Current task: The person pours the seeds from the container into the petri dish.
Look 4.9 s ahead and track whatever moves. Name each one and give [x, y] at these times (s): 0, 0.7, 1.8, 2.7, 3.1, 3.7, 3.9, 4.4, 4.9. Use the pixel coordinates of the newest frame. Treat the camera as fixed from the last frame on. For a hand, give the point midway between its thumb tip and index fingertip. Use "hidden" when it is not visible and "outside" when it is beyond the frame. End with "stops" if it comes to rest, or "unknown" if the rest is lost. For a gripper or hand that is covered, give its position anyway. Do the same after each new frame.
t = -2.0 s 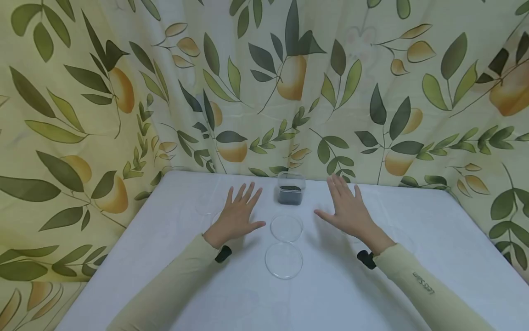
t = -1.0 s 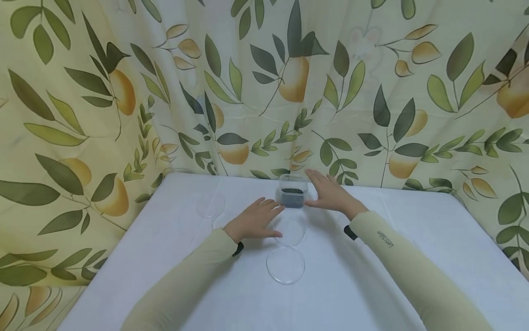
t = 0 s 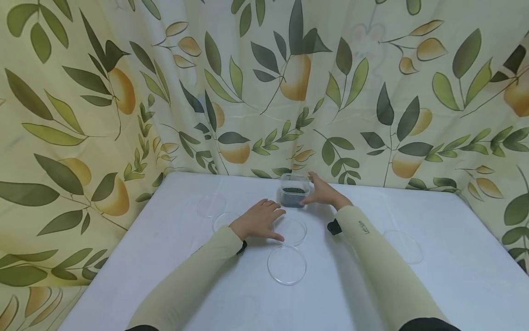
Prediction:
clear square container of dark seeds: [294, 191] [295, 191] [294, 190] [301, 183] [303, 186] [308, 192] [310, 194] [311, 198] [309, 200]
right hand: [314, 186] [309, 192] [308, 190] [317, 184] [321, 187] [325, 192] [327, 194] [329, 200] [328, 201]

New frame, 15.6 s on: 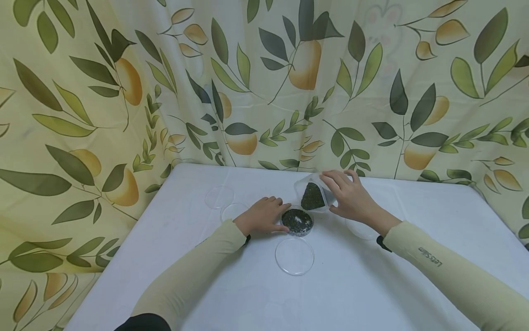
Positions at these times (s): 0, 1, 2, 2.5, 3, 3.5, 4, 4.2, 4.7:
clear square container of dark seeds: [314, 193] [313, 191] [313, 189] [314, 185] [309, 179] [306, 183] [307, 185] [310, 186] [316, 187]
right hand: [333, 191] [332, 189] [332, 187] [333, 183] [328, 178] [323, 179] [325, 182] [328, 184] [334, 185]

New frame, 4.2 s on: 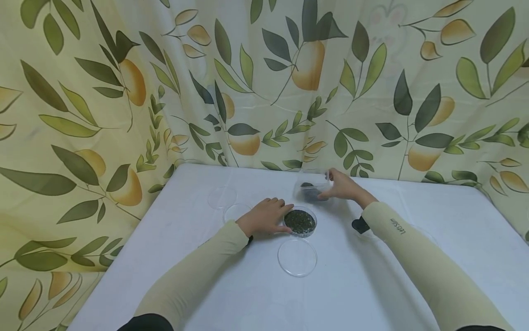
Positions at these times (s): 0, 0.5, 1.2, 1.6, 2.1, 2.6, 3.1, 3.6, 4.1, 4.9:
right hand: [331, 185] [337, 186] [332, 188] [323, 211] [314, 245] [311, 258] stops

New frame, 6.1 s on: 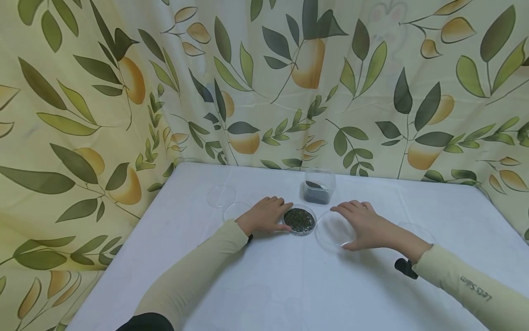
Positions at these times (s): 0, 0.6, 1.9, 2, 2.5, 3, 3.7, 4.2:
clear round petri dish lid: [335, 231] [337, 220] [308, 216] [306, 216] [300, 216] stops
right hand: [345, 228] [342, 219] [309, 211] [307, 211] [304, 214] [302, 216] [302, 218] [306, 216]

